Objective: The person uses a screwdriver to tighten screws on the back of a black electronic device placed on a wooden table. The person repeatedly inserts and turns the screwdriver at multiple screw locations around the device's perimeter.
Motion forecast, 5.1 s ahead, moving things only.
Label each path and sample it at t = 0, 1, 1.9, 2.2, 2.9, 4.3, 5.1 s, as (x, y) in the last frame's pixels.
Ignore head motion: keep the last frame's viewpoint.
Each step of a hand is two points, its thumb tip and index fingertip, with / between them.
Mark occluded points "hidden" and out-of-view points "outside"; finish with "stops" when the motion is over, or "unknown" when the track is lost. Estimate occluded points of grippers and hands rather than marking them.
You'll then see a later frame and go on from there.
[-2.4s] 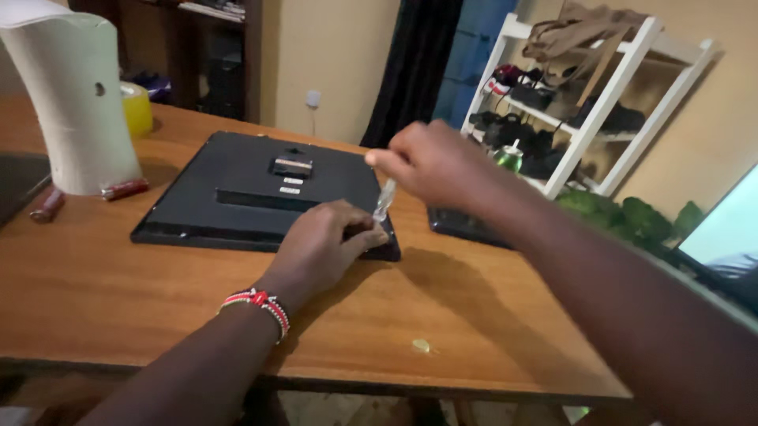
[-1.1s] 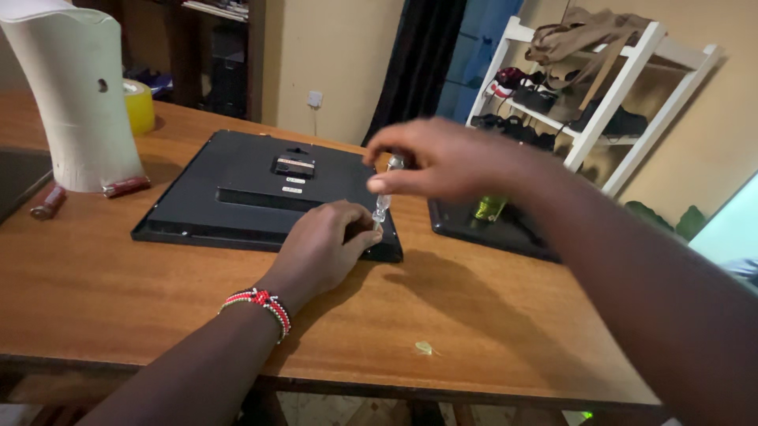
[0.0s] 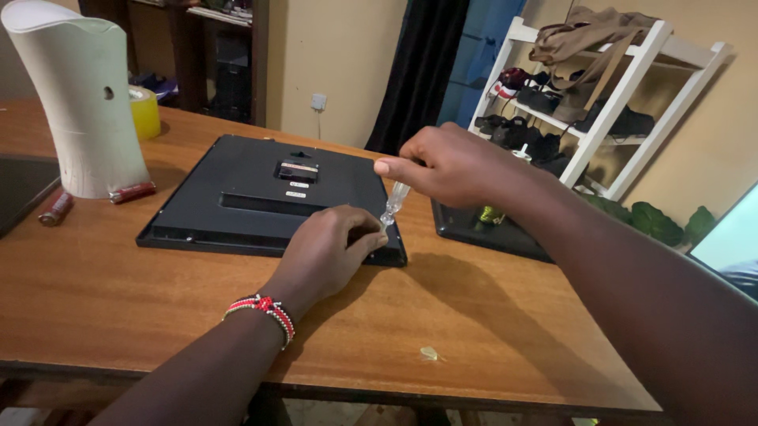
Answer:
right hand: (379, 166)/(427, 195) (373, 180)/(379, 183) (389, 197)/(403, 192) (371, 194)/(390, 190) (390, 188)/(396, 188) (381, 199)/(392, 193) (373, 184)/(385, 187)

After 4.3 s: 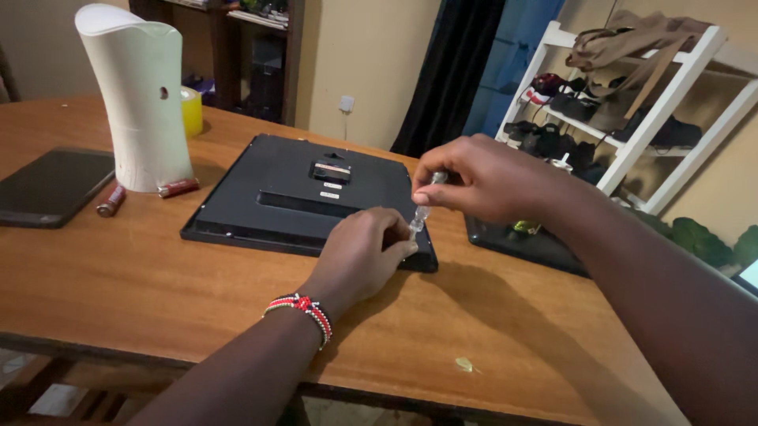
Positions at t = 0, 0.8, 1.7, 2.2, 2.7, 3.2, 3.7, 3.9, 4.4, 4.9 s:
clear-handled screwdriver: (423, 213) (417, 208) (423, 185) (433, 175) (439, 197) (435, 207) (421, 199) (388, 205) (324, 194) (324, 199)
flat black electronic device: (314, 198) (314, 198) (312, 191) (322, 197) (324, 188) (336, 186) (321, 186) (309, 193) (320, 193) (324, 194)
left hand: (412, 249)/(402, 242) (399, 240)/(402, 238) (414, 265)/(396, 235) (417, 264)/(393, 247) (367, 228)/(310, 186) (341, 201)/(325, 165) (343, 268)/(355, 226) (294, 282)/(323, 241) (265, 278)/(306, 242) (263, 261)/(299, 247)
right hand: (414, 203)/(425, 198) (407, 187)/(418, 191) (447, 169)/(449, 181) (438, 175)/(463, 175) (425, 196)/(421, 192) (424, 211)/(416, 204) (413, 203)/(403, 190) (380, 191)/(367, 208) (306, 166)/(314, 181) (302, 181)/(323, 195)

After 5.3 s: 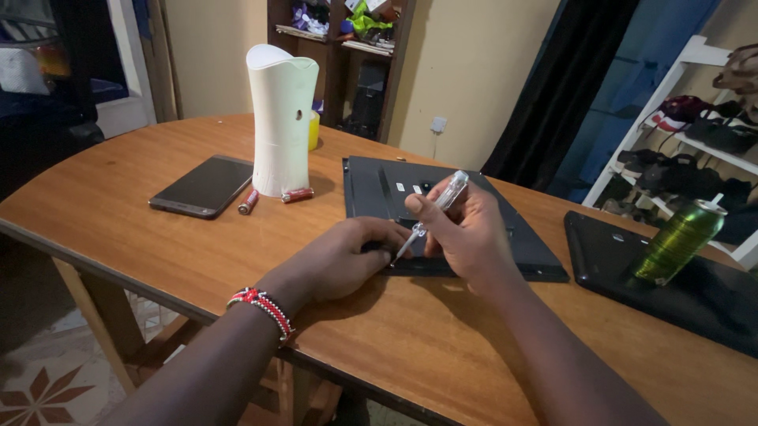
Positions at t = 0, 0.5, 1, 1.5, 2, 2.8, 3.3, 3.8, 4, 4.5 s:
clear-handled screwdriver: (431, 215) (418, 206) (418, 201) (408, 204) (414, 204) (407, 200) (407, 203) (410, 207) (406, 203) (406, 202)
left hand: (388, 256)/(403, 253) (402, 230)/(416, 222) (400, 241)/(398, 232) (405, 246)/(400, 233) (397, 237)/(391, 232) (394, 238)/(389, 234) (399, 238)/(399, 220) (402, 239)/(393, 230) (405, 232)/(413, 229) (402, 228)/(397, 228)
right hand: (412, 199)/(426, 211) (397, 201)/(409, 209) (404, 200)/(401, 193) (404, 189)/(396, 163) (403, 185)/(416, 157) (389, 197)/(410, 147) (404, 189)/(407, 149) (404, 185)/(407, 154) (403, 187)/(402, 159) (409, 184)/(419, 159)

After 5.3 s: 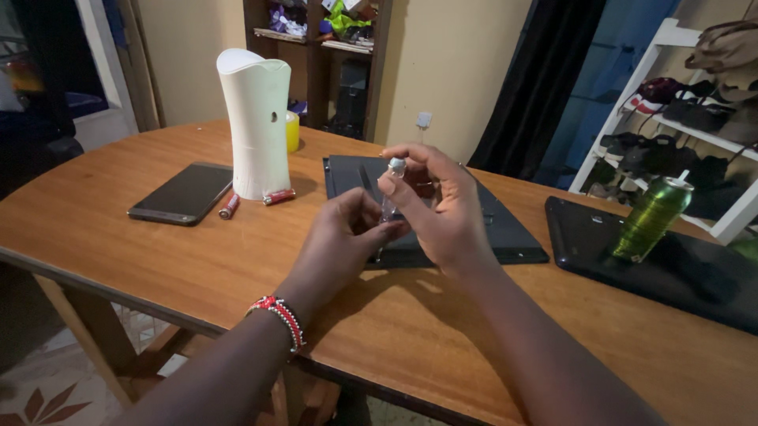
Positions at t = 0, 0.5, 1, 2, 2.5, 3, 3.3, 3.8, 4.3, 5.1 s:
left hand: (399, 221)/(383, 222) (396, 227)/(391, 227) (399, 225)/(391, 222) (396, 232)/(394, 224) (391, 232)/(389, 215) (392, 232)/(389, 219) (388, 233)/(387, 219) (392, 238)/(388, 224) stops
right hand: (384, 183)/(385, 158) (395, 185)/(396, 157) (398, 179)/(404, 153) (396, 180)/(412, 156) (401, 181)/(411, 154) (398, 184)/(396, 149) (410, 178)/(403, 148) (410, 166)/(413, 154) (399, 171)/(415, 153) (404, 177)/(397, 146)

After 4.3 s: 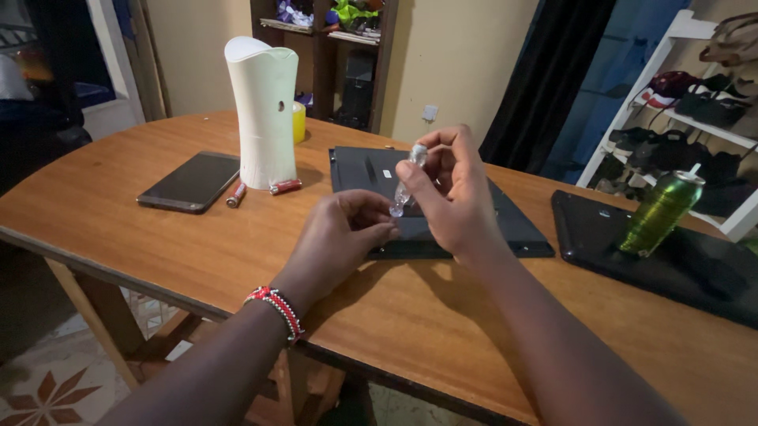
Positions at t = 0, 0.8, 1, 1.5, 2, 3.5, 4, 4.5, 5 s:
right hand: (401, 162)/(417, 144) (406, 168)/(399, 137) (398, 164)/(412, 143) (399, 168)/(413, 145) (401, 168)/(417, 142) (404, 169)/(410, 138) (398, 174)/(409, 147) (400, 170)/(410, 146) (391, 181)/(402, 144)

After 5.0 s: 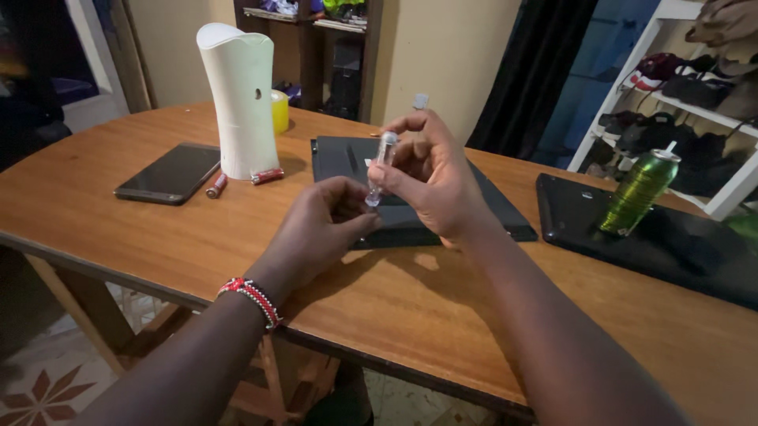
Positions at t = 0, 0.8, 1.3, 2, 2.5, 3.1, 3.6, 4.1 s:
clear-handled screwdriver: (379, 178) (380, 179) (374, 177) (372, 174) (368, 170) (405, 170) (466, 181) (505, 191)
left hand: (378, 220)/(372, 207) (373, 220)/(367, 213) (367, 221)/(356, 216) (362, 214)/(362, 207) (357, 213)/(354, 205) (363, 247)/(359, 211) (402, 245)/(397, 198) (476, 240)/(476, 206)
right hand: (371, 167)/(382, 129) (394, 147)/(389, 124) (389, 145)/(377, 131) (380, 150)/(370, 126) (365, 171)/(369, 120) (403, 153)/(411, 121) (468, 159)/(470, 153) (509, 171)/(521, 165)

